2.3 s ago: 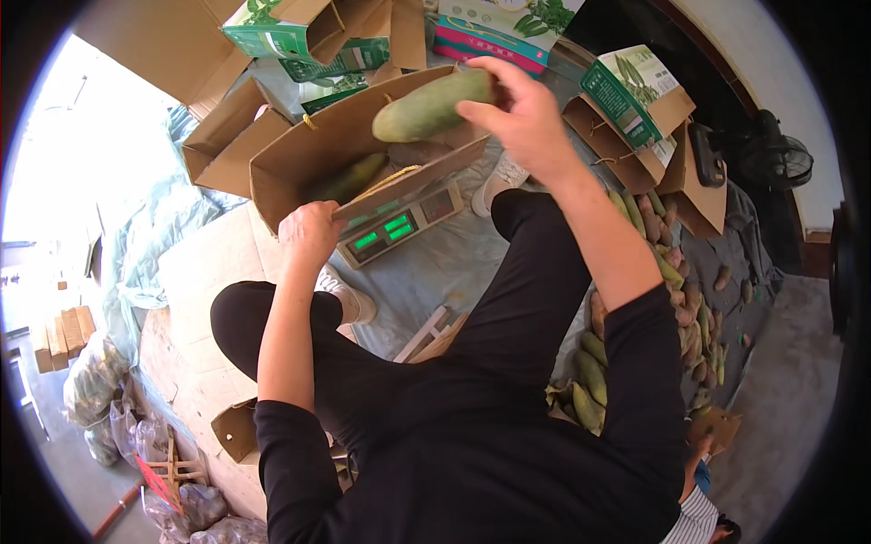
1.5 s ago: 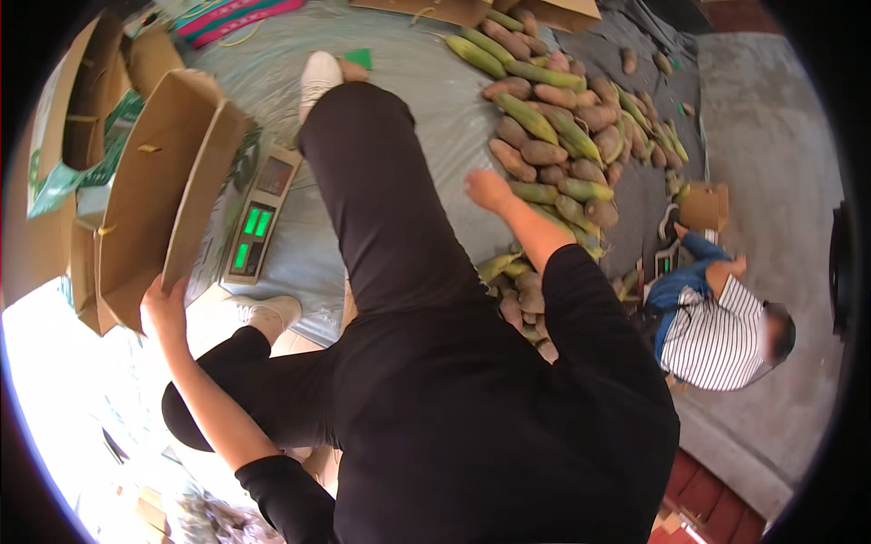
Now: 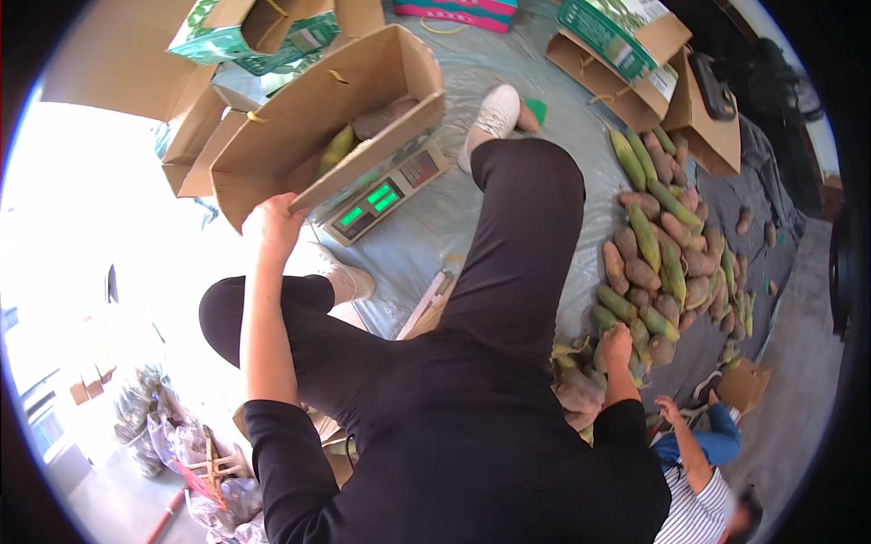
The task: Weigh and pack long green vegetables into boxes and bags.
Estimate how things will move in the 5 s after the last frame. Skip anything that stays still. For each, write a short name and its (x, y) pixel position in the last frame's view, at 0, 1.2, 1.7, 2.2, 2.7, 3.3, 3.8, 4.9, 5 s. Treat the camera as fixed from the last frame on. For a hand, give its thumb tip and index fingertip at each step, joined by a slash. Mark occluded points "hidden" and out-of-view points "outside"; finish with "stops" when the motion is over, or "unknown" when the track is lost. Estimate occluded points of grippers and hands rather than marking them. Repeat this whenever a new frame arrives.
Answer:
long green radish: (603, 354) (335, 157) (335, 157) (335, 157) (335, 157) (335, 157) (335, 157) (335, 157) hidden
long green radish: hidden hidden hidden (546, 354) (551, 357) hidden hidden (342, 114) (340, 144)
left hand: (305, 210)/(297, 206) (308, 207)/(300, 200) (302, 198)/(294, 186) (291, 194)/(288, 185) (301, 197)/(295, 188) (302, 207)/(298, 202) stops
right hand: (607, 337)/(615, 328) (379, 75)/(380, 63) (605, 231)/(605, 227) (565, 350)/(566, 350) (563, 343)/(566, 344) (545, 311)/(541, 307) (556, 308)/(552, 307) (477, 9)/outside (509, 43)/(493, 30)

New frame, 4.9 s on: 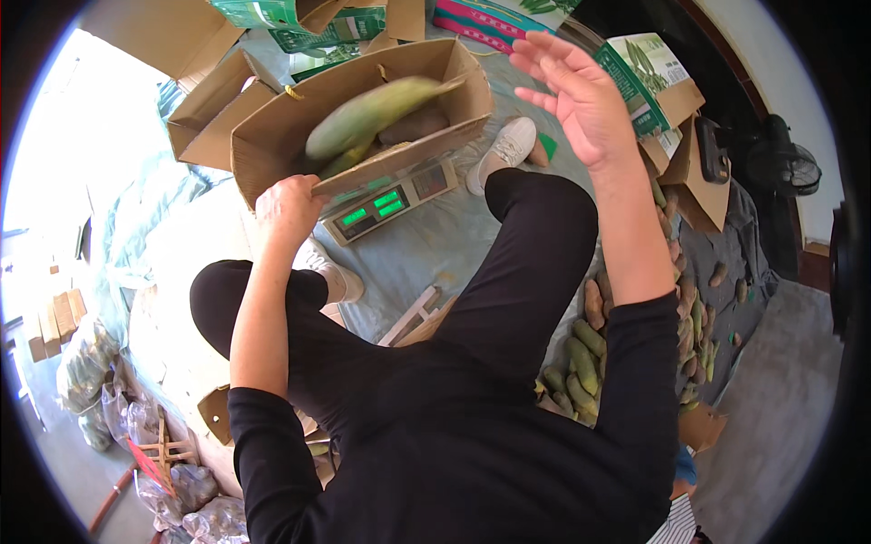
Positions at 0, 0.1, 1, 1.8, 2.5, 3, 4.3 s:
long green radish: (374, 114) (357, 146) stops
reddish-brown sweet potato: hidden hidden (540, 422) (558, 373) (519, 67) (415, 116) (415, 116)
left hand: (324, 199)/(316, 189) (321, 200)/(314, 190) (293, 185)/(289, 171) (310, 196)/(305, 185) (314, 198)/(309, 190) (323, 193)/(314, 183) (251, 211)/(249, 175)
right hand: (554, 57)/(535, 34) (564, 91)/(549, 74) (547, 408)/(556, 395) (553, 373)/(570, 358) (586, 55)/(576, 31) (573, 245)/(579, 234) (505, 414)/(510, 401)

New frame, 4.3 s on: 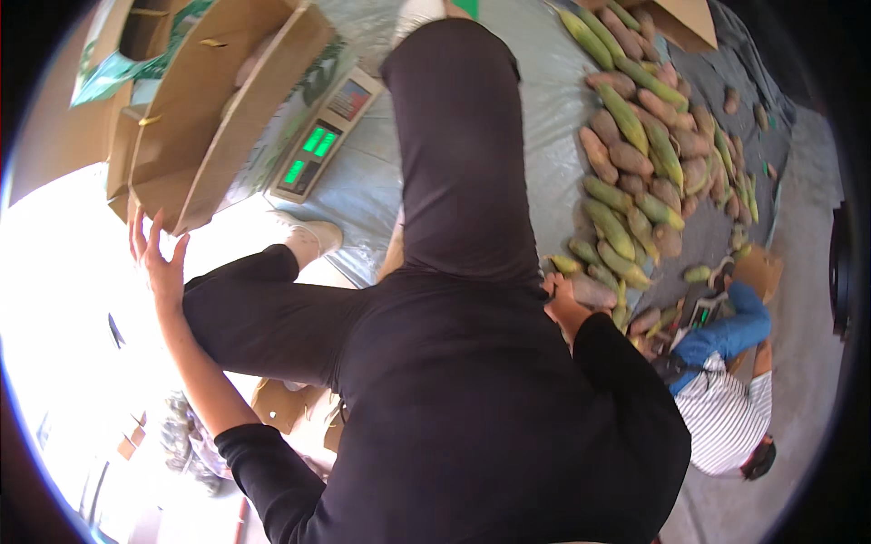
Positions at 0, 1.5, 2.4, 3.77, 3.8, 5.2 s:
reddish-brown sweet potato: (553, 286) (222, 77) hidden (226, 101) stops
brown sweet potato: hidden hidden (587, 323) (574, 318) (574, 316) (194, 101)
left hand: (181, 236)/(161, 210) (193, 246)/(182, 218) (165, 234)/(156, 213) (170, 227)/(160, 208) (171, 226)/(161, 207) (181, 226)/(168, 209)
right hand: (543, 304)/(544, 288) (223, 14)/outside (587, 221)/(593, 214) (580, 304)/(586, 313) (580, 302)/(585, 311) (148, 120)/(173, 98)

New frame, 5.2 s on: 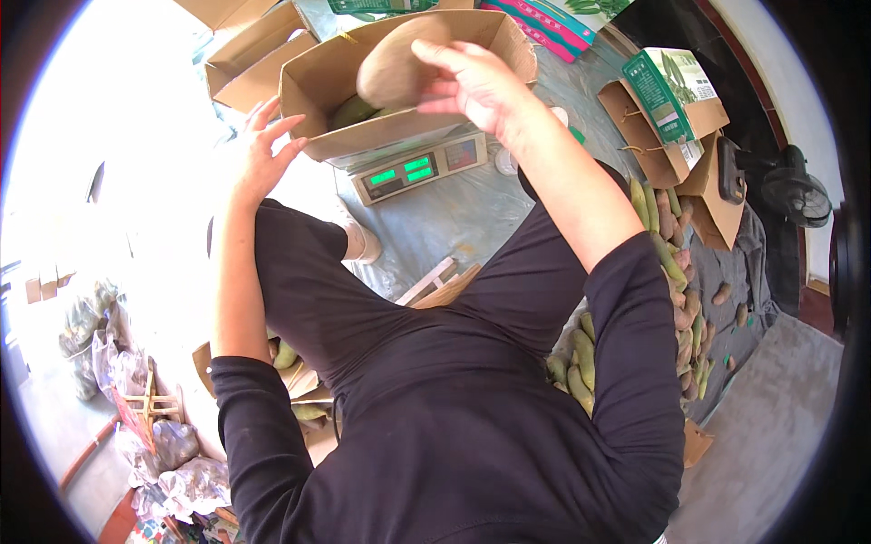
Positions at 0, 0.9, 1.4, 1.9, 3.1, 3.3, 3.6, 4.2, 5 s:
green printed cardboard box with yellow handles: (406, 88) (406, 88) (406, 88) (406, 88) (407, 86) (407, 82) (410, 78) (400, 77) (325, 116)
brown sweet potato: (403, 63) (345, 106) (345, 106) (345, 106) (345, 106) (345, 106) (345, 106) (345, 106) hidden
left hand: (299, 142)/(300, 117) (292, 136)/(291, 114) (294, 138)/(292, 115) (294, 136)/(292, 112) (291, 132)/(289, 105) (301, 130)/(298, 101) (348, 130)/(345, 94) (416, 143)/(407, 133) (290, 156)/(294, 149)
right hand: (416, 48)/(416, 49) (569, 76)/(571, 66) (565, 72)/(565, 64) (553, 67)/(554, 59) (527, 62)/(531, 51) (529, 63)/(533, 52) (530, 63)/(532, 53) (531, 64)/(533, 51) (517, 58)/(521, 48)

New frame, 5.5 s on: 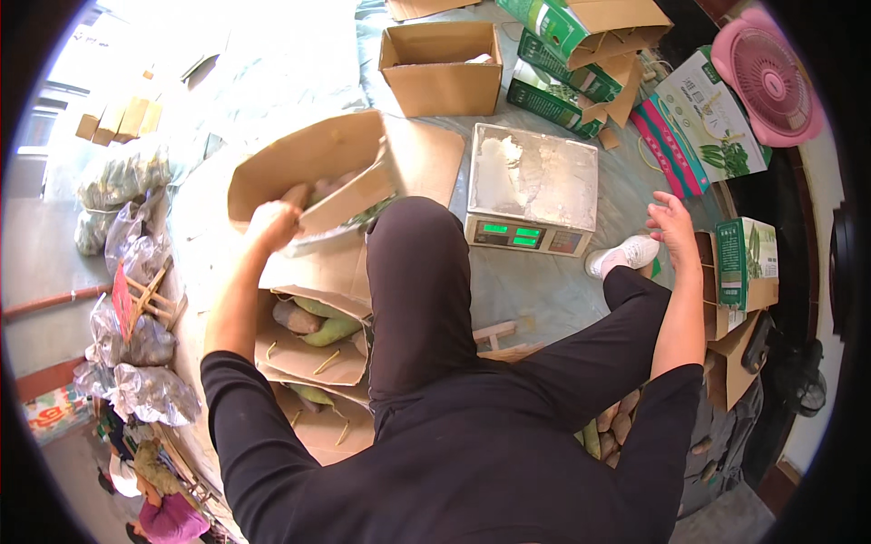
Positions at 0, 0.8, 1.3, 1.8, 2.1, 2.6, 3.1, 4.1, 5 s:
green printed cardboard box with yellow handles: (316, 184) (291, 232) (283, 256) (278, 262) stops
green printed cardboard box with yellow handles: (747, 264) (747, 264) (747, 264) (747, 264) (747, 264) (747, 264) (748, 261) (745, 257) (723, 267)
left hand: (298, 229)/(294, 227) (313, 273)/(312, 273) (296, 298)/(299, 299) (320, 208)/(325, 196) (446, 182)/(455, 165) (450, 173)/(454, 162) (458, 167)/(462, 157) (458, 167)/(463, 156) (449, 176)/(454, 161)
right hand: (651, 206)/(654, 194) (648, 224)/(651, 212) (637, 216)/(640, 207) (628, 215)/(633, 202) (668, 214)/(668, 197) (729, 282)/(730, 281) (734, 303)/(738, 317) (733, 266)/(735, 265) (731, 296)/(731, 290)

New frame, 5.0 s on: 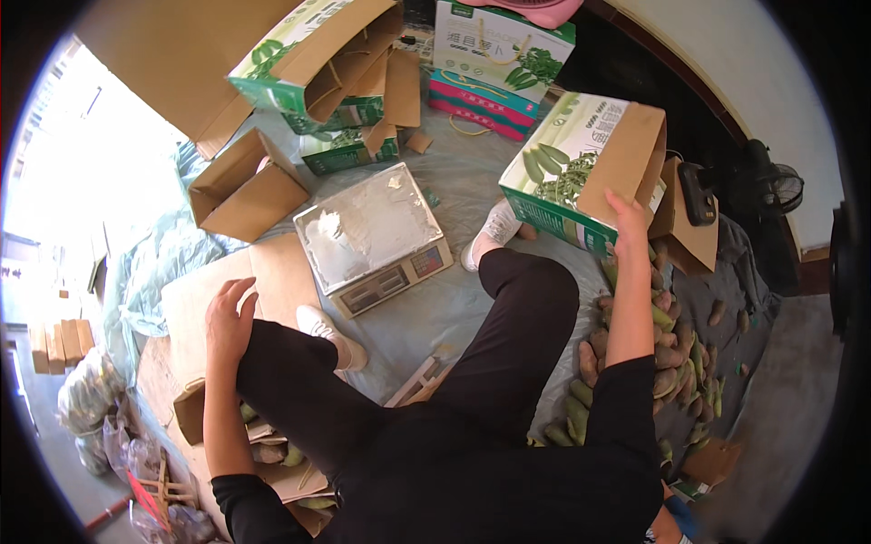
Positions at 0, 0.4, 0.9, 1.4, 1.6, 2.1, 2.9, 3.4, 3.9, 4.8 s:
green printed cardboard box with yellow handles: (585, 170) (457, 144) (345, 212) (348, 210) stops
brown sweet potato: hidden hidden hidden hidden hidden hidden (561, 474) (554, 470) (562, 392) (387, 205)
left hand: (252, 296)/(252, 282) (246, 302)/(245, 286) (245, 299)/(243, 283) (240, 294)/(240, 278) (238, 290)/(239, 273) (239, 282)/(241, 266) (238, 278)/(240, 264) (239, 282)/(244, 264) (281, 262)/(278, 230) (304, 271)/(300, 257)
right hand: (609, 191)/(610, 184) (537, 214)/(536, 199) (426, 232)/(421, 220) (552, 211)/(547, 195) (576, 282)/(576, 271) (522, 417)/(525, 411) (539, 459)/(544, 445) (530, 461)/(534, 451) (560, 396)/(581, 385) (361, 213)/(381, 177)

